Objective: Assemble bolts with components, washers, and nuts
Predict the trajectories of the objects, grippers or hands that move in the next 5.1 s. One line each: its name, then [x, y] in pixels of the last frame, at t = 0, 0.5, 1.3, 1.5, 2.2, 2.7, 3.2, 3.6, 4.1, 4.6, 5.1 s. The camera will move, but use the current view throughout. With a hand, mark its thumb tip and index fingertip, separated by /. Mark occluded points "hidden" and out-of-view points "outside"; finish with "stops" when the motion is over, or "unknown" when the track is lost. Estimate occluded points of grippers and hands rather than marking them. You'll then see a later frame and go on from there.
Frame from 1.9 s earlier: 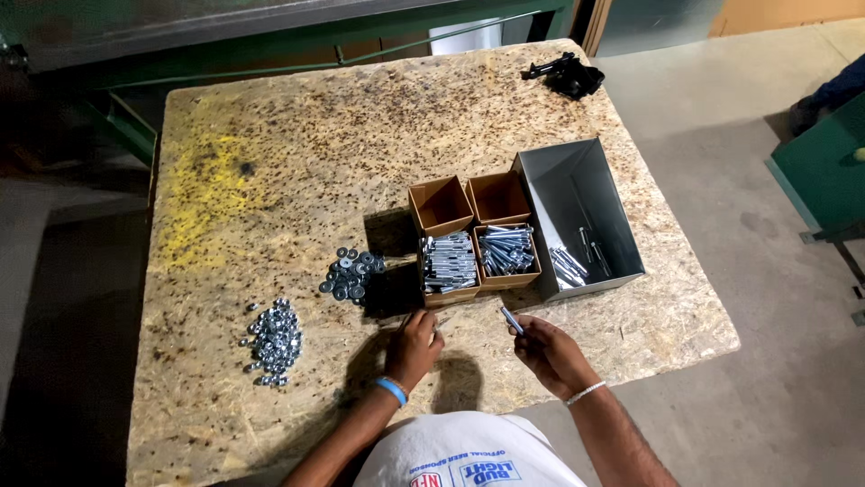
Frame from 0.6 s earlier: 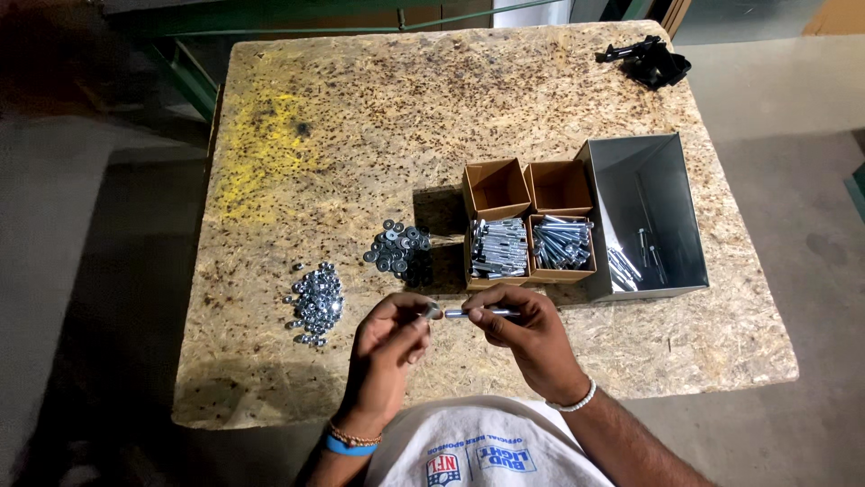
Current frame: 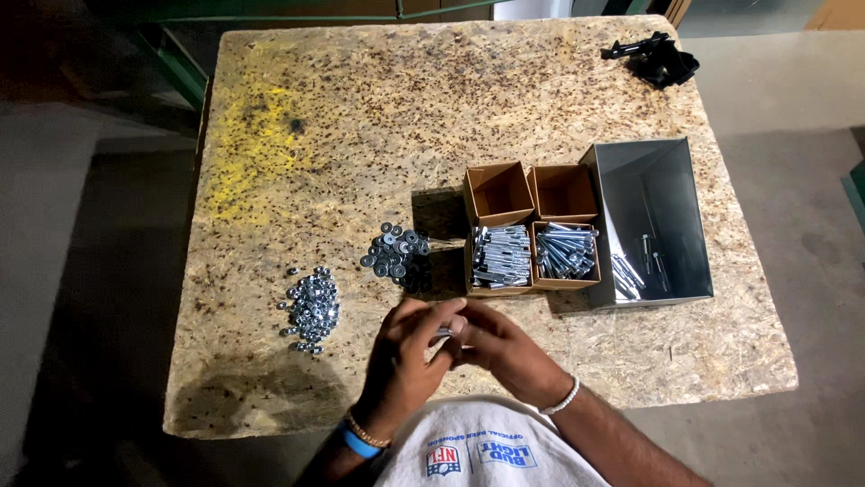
silver bolt: [453, 331] [459, 317] [453, 349] [459, 357] [452, 349] [447, 344] [446, 343] [446, 357] [451, 360] stops
silver metal sleeve: [442, 331] [455, 317] [450, 349] [453, 357] [447, 348] [447, 344] [446, 343] [442, 357] stops
flat metal washer: hidden hidden hidden [405, 307] [418, 355] [435, 340] [433, 340] [425, 355] stops
left hand: [456, 343]/[456, 299] [382, 277]/[377, 265] [378, 291]/[377, 284] [402, 314]/[401, 315] [417, 370]/[414, 362] [323, 344]/[319, 334] [328, 350]/[319, 349] [409, 365]/[396, 352] [431, 378]/[419, 362] [422, 366]/[419, 353] [424, 380]/[421, 357]
right hand: [458, 323]/[445, 310] [462, 322]/[467, 322] [450, 365]/[453, 336] [452, 375]/[472, 364] [451, 358]/[458, 352] [458, 353]/[462, 349] [456, 350]/[453, 344] [454, 364]/[459, 354] stops

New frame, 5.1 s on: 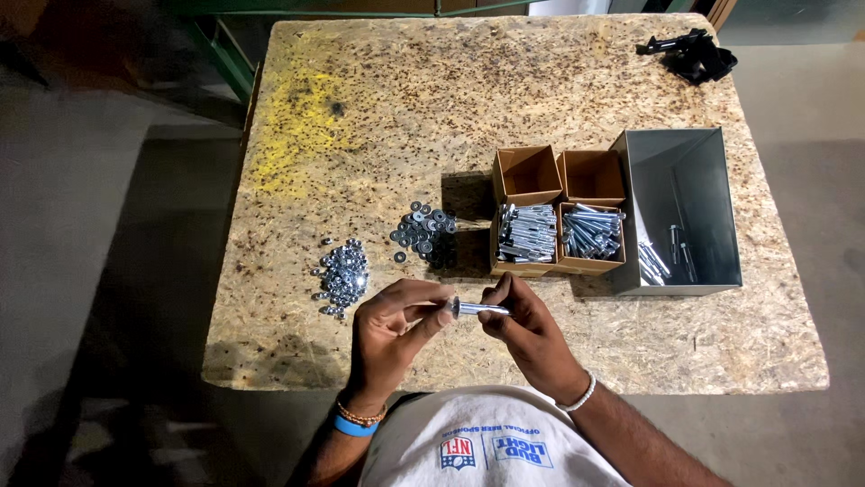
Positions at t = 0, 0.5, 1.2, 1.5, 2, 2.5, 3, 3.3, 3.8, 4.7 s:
silver metal sleeve: [476, 308] [473, 306] [475, 309] [476, 313] [480, 307] [483, 308] [483, 316] [488, 322] hidden hidden
flat metal washer: [456, 307] [451, 304] [455, 310] [457, 311] [461, 306] [463, 306] [463, 315] [474, 319] hidden hidden
left hand: [455, 318]/[453, 300] [445, 307]/[441, 291] [451, 318]/[448, 303] [450, 319]/[446, 300] [456, 316]/[452, 287] [433, 332]/[467, 317] [464, 317]/[459, 330] [470, 318]/[462, 331] [482, 313]/[484, 311] [470, 293]/[473, 301]
right hand: [482, 311]/[493, 310] [481, 311]/[491, 308] [481, 318]/[494, 316] [485, 321]/[500, 312] [490, 314]/[498, 311] [491, 315]/[501, 313] [489, 324]/[503, 319] [504, 322]/[512, 331] [658, 251]/[670, 254] [601, 241]/[604, 224]

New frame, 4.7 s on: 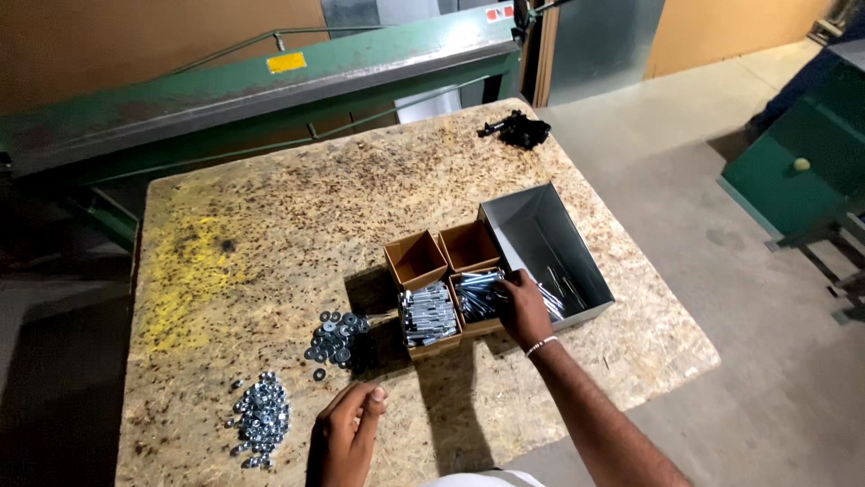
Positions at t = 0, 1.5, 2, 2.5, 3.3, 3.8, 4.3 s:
silver bolt: hidden [465, 329] [428, 376] [413, 386] [403, 387] [381, 400] [381, 403]
silver metal sleeve: hidden [414, 346] [379, 401] [414, 385] [404, 386] [381, 400] [382, 403]
flat metal washer: [319, 373] [319, 373] [319, 373] [319, 373] [335, 389] [351, 403] [367, 403]
left hand: [379, 392]/[388, 397] [406, 357]/[400, 347] [369, 409]/[356, 403] [340, 390]/[334, 380] [318, 379]/[323, 369] [352, 411]/[353, 404] [283, 451]/[271, 447]
right hand: [496, 296]/[493, 281] [474, 328]/[466, 319] [423, 380]/[419, 380] [425, 383]/[422, 392] [414, 380]/[413, 388] [383, 394]/[400, 401] [382, 399]/[388, 403]

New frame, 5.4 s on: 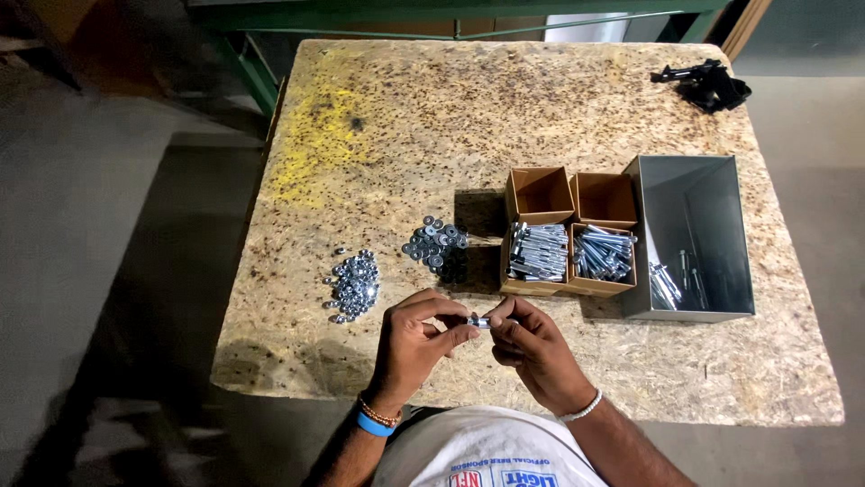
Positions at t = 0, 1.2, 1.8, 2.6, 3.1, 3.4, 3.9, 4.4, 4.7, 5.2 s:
silver bolt: [481, 322] [503, 320] [512, 324] hidden hidden hidden hidden hidden hidden hidden
silver metal sleeve: [482, 322] [498, 320] [505, 323] hidden hidden hidden hidden hidden hidden hidden
silver bolt: hidden hidden hidden hidden hidden hidden hidden hidden [693, 261] [619, 278]
left hand: [481, 332]/[474, 318] [459, 329]/[482, 315] [486, 322]/[466, 342] [529, 339]/[525, 318] [506, 335]/[504, 329] [499, 338]/[492, 343] [487, 331]/[481, 336] [515, 292]/[513, 295] [529, 254]/[528, 239] [527, 245]/[530, 235]
right hand: [496, 320]/[495, 326] [504, 320]/[505, 325] [505, 324]/[509, 328] [669, 284]/[676, 277] [649, 268]/[660, 256] [617, 249]/[616, 224] [583, 239]/[575, 221] [647, 240]/[643, 230] [710, 274]/[705, 268] [621, 293]/[620, 279]

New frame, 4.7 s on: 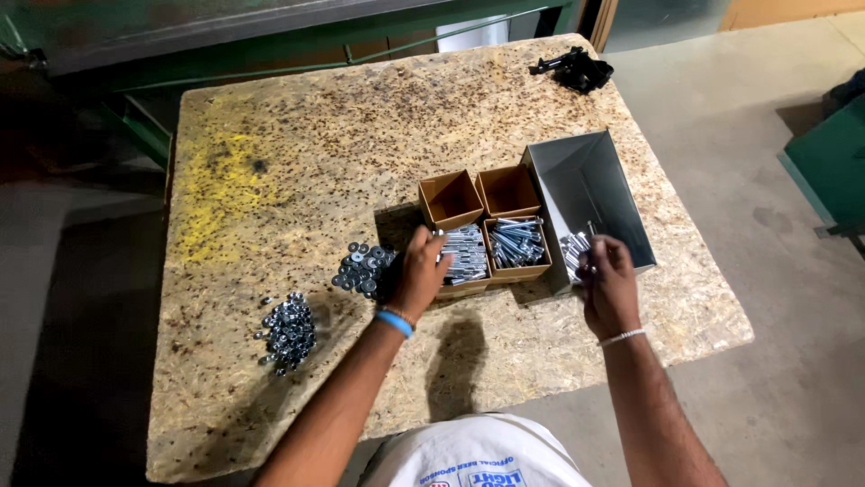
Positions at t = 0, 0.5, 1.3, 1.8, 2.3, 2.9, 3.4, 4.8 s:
silver bolt: [591, 233] [534, 263] [457, 315] [431, 346] [442, 340] [418, 340] [395, 355] [410, 338]
silver metal sleeve: hidden hidden [415, 327] [432, 346] [442, 340] [418, 340] [397, 356] [410, 338]
flat metal washer: hidden hidden hidden hidden hidden [395, 334] [385, 351] [400, 340]
left hand: [451, 259]/[448, 245] [451, 250]/[451, 241] [403, 333]/[400, 325] [382, 319]/[381, 317] [380, 294]/[376, 299] [391, 346]/[391, 336] [327, 362]/[321, 359] [389, 346]/[396, 332]
right hand: [607, 241]/[601, 237] [538, 276]/[536, 264] [446, 321]/[445, 310] [442, 342]/[438, 348] [448, 335]/[442, 339] [417, 334]/[416, 337] [398, 354]/[400, 345] [419, 335]/[421, 336]

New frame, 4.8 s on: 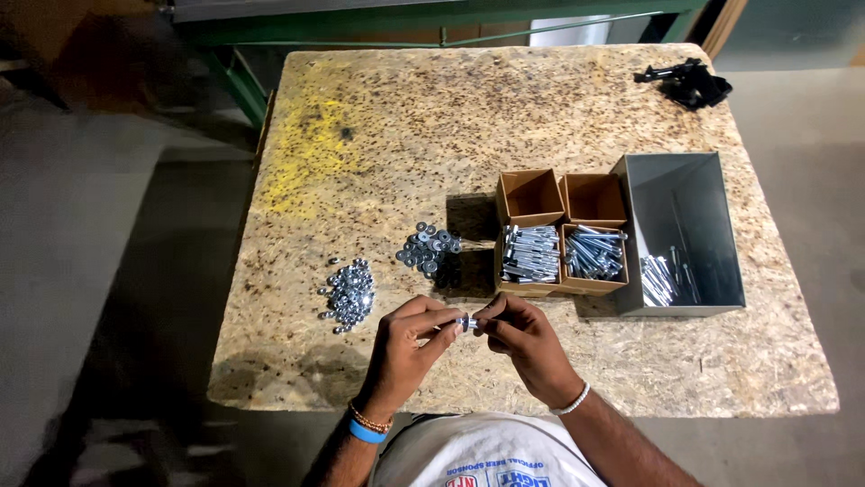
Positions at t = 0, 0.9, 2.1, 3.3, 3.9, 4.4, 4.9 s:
silver bolt: [474, 323] [486, 313] [484, 310] [512, 326] hidden hidden hidden
silver metal sleeve: [474, 323] [484, 313] [484, 310] [512, 326] hidden hidden hidden
flat metal washer: [465, 323] [476, 312] [474, 309] [504, 324] hidden hidden hidden
silver hex nut: [458, 322] [471, 311] [469, 308] [500, 321] hidden hidden hidden
left hand: [458, 326]/[466, 314] [472, 317]/[479, 300] [467, 310]/[467, 306] [498, 314]/[489, 325] [492, 294]/[489, 299] [488, 290]/[484, 305] [517, 293]/[516, 279]
right hand: [484, 322]/[486, 324] [497, 310]/[498, 311] [495, 311]/[493, 311] [525, 320]/[518, 324] [659, 267]/[671, 264] [598, 257]/[599, 247] [592, 252]/[596, 238]

